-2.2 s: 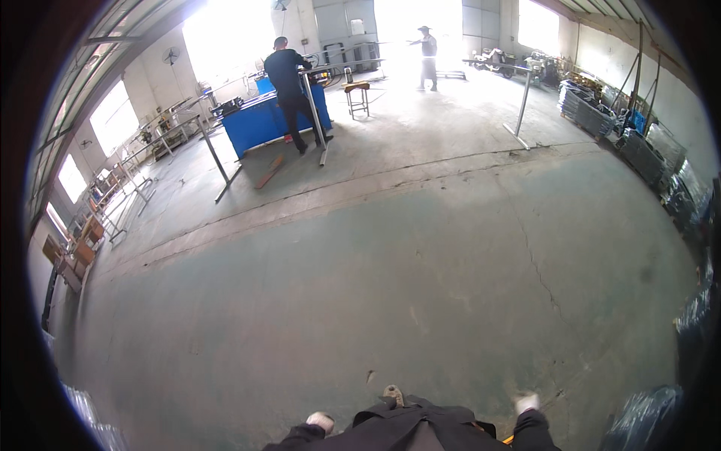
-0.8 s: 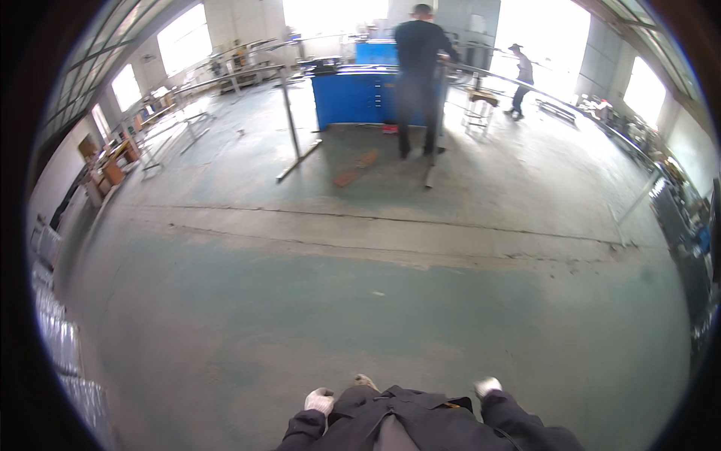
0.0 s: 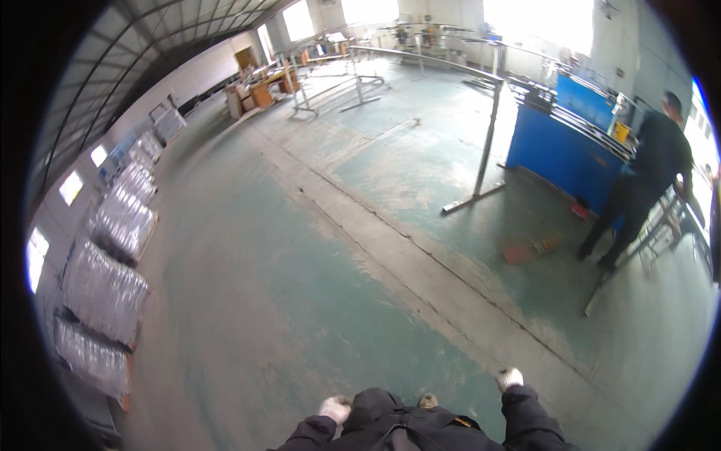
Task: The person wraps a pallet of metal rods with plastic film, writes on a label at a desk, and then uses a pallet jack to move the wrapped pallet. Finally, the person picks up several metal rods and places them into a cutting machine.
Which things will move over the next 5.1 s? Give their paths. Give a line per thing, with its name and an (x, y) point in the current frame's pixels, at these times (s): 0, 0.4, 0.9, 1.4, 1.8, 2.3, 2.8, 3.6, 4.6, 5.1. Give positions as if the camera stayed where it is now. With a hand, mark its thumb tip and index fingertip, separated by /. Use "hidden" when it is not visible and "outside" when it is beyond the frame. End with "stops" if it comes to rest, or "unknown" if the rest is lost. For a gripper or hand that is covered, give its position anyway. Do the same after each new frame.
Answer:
left hand: (348, 407)/(351, 404) (339, 329)/(344, 327) (316, 248)/(318, 251) (293, 204)/(294, 209) (269, 168)/(270, 171) (269, 146)/(270, 150) (255, 135)/(256, 137) (256, 123)/(256, 125) (261, 101)/(262, 103) (275, 89)/(276, 90)
right hand: (498, 375)/(499, 374) (456, 280)/(457, 279) (427, 280)/(429, 283) (339, 133)/(341, 134) (353, 176)/(357, 179) (309, 115)/(312, 117) (310, 128)/(314, 128) (272, 92)/(273, 92) (283, 85)/(285, 86) (296, 92)/(296, 93)

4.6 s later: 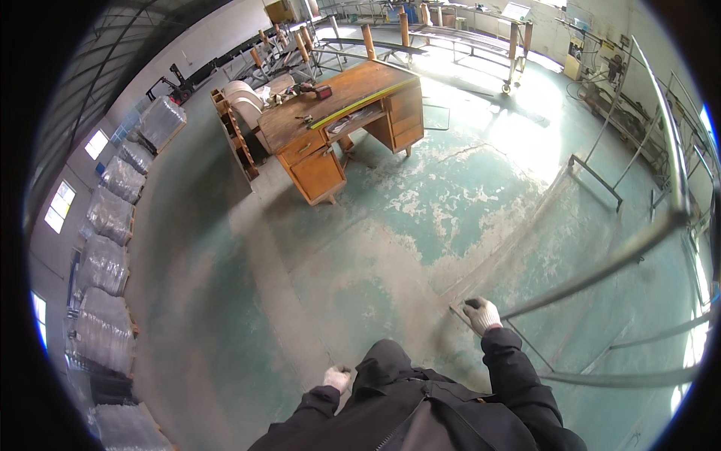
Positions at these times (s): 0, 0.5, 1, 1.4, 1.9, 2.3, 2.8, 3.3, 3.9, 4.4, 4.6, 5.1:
left hand: (348, 375)/(351, 372) (385, 230)/(386, 232) (434, 173)/(431, 177) (478, 126)/(476, 130) (517, 85)/(516, 88) (536, 56)/(537, 57) (522, 26)/(520, 25) (515, 29)/(513, 28) (511, 27)/(510, 26) (513, 27)/(512, 26) stops
right hand: (467, 308)/(469, 304) (498, 318)/(498, 321) (522, 210)/(523, 215) (549, 143)/(550, 147) (547, 165)/(547, 169) (578, 106)/(579, 109) (572, 93)/(572, 96) (560, 70)/(561, 72) (548, 66)/(550, 66) (549, 63)/(551, 65) (549, 61)/(550, 65) (550, 54)/(554, 61)

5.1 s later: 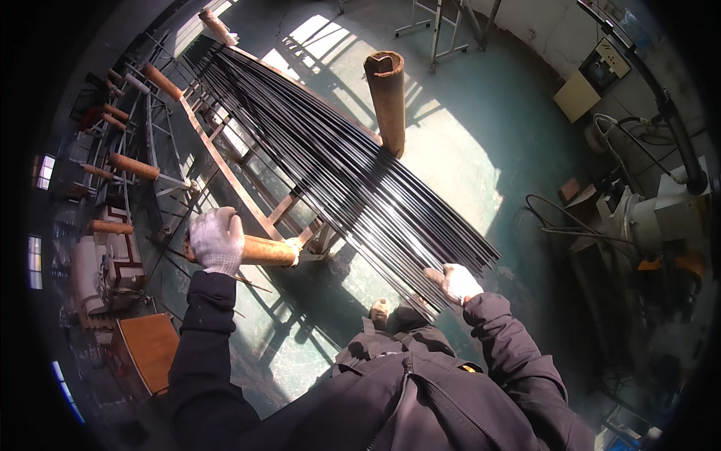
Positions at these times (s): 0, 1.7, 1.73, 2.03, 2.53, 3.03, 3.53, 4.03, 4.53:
bunch of long dark metal rods: (338, 194) (630, 383) (632, 384) (647, 378) (658, 387) (657, 370) (665, 363) (667, 366) (665, 355)
left hand: (241, 217)/(236, 216) (651, 279)/(654, 283) (654, 277)/(657, 281) (660, 270)/(660, 274) (675, 314)/(673, 318) (664, 311)/(662, 315) (669, 312)/(666, 320) (675, 316)/(673, 324) (671, 322)/(667, 328)
right hand: (426, 275)/(443, 278) (621, 399)/(620, 402) (623, 400)/(622, 403) (644, 389)/(643, 393) (653, 400)/(652, 402) (651, 393)/(658, 395) (672, 363)/(670, 362) stops

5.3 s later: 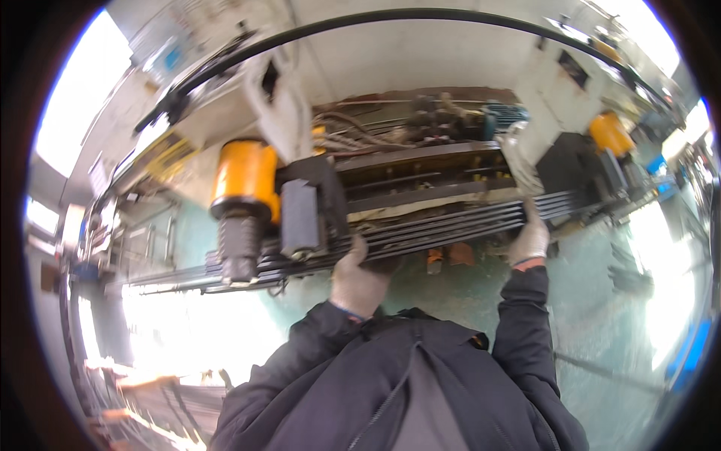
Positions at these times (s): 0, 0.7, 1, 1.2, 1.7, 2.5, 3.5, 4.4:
bunch of long dark metal rods: (422, 235) (424, 230) (478, 216) (499, 206) (526, 187) (615, 189) (617, 187) (637, 186)
left hand: (359, 238)/(377, 230) (425, 262)/(431, 262) (454, 246)/(460, 220) (452, 235)/(460, 199) (442, 220)/(449, 191) (521, 201)/(507, 189) (554, 225)/(536, 211) (555, 236)/(542, 225)
right hand: (521, 204)/(521, 196) (540, 194)/(531, 189) (530, 201)/(526, 191) (528, 201)/(524, 187) (616, 222)/(609, 222) (636, 176)/(632, 177) (652, 180)/(646, 186) (647, 168)/(646, 171)

